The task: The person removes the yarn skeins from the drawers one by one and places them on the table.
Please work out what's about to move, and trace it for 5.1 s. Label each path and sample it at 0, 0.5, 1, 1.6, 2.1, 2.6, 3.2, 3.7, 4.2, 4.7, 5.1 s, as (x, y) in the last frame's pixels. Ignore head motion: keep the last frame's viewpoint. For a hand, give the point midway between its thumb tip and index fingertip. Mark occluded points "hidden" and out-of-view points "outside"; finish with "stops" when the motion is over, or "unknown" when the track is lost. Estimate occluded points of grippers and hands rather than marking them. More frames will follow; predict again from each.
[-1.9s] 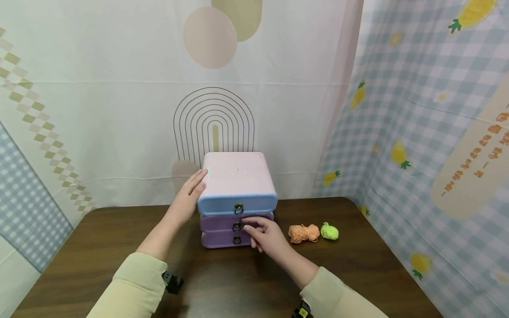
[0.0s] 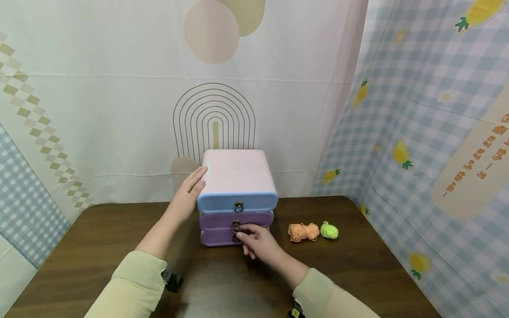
purple drawer with ring pull: (236, 221) (237, 221) (236, 224) (239, 234) (239, 241) (240, 245) (240, 248) (240, 250) stops
right hand: (239, 231) (237, 229) (239, 232) (240, 248) (241, 264) (242, 272) (243, 278) (245, 282) (245, 287) stops

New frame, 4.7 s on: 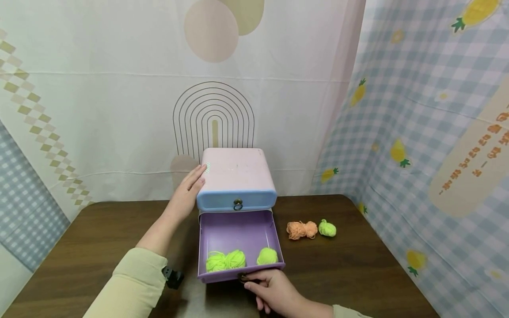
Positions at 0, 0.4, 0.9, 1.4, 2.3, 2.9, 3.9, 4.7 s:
oblong neon green yarn skein: (226, 261) (226, 261) (226, 261) (226, 261) (226, 261) (225, 262) (228, 261) (244, 234)
right hand: (244, 283) (246, 285) (252, 285) (253, 276) (237, 254) (235, 262) (240, 258) (257, 230)

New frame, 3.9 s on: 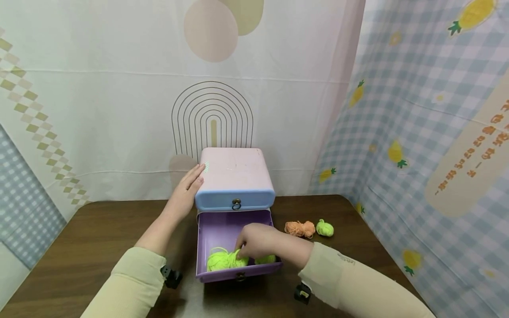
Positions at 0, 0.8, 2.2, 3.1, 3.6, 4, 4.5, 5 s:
oblong neon green yarn skein: (227, 261) (243, 233) (304, 243) stops
right hand: (238, 258) (255, 229) (311, 238) (314, 233) (304, 230) (282, 233) (268, 245) (268, 255)

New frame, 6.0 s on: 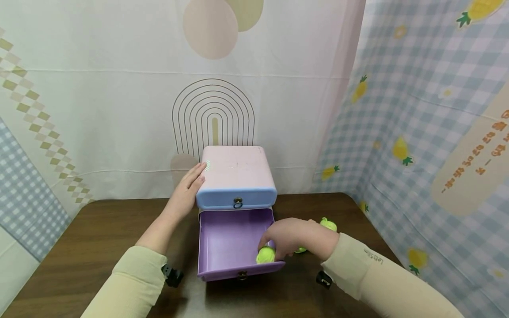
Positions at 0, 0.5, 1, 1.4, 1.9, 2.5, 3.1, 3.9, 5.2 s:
round neon green yarn ball: (266, 256) (264, 253) (266, 242) (278, 232) (310, 234) (335, 237) (333, 242) stops
right hand: (269, 257) (267, 255) (268, 245) (279, 233) (309, 233) (335, 237) (332, 240) (325, 244) (269, 285)

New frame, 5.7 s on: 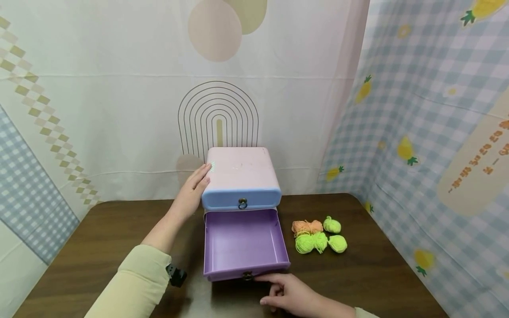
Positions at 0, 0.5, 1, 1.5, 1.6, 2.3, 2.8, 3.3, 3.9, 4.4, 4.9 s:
purple drawer with ring pull: (245, 246) (245, 246) (245, 246) (245, 246) (245, 246) (243, 234) (241, 221) (240, 217) stops
right hand: (259, 290) (254, 288) (250, 283) (250, 282) (250, 281) (247, 251) (244, 231) (244, 225) (251, 234) (251, 239) (246, 240)

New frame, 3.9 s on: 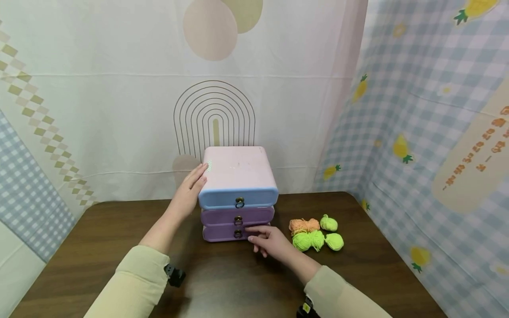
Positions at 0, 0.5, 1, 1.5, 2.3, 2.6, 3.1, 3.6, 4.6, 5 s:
purple drawer with ring pull: (235, 234) (235, 234) (235, 234) (236, 233) (236, 233) (236, 236) (238, 245) (239, 251) (240, 258) (241, 258)
right hand: (248, 234) (249, 238) (244, 239) (241, 239) (240, 239) (240, 244) (242, 256) (244, 272) (244, 287) (247, 290)

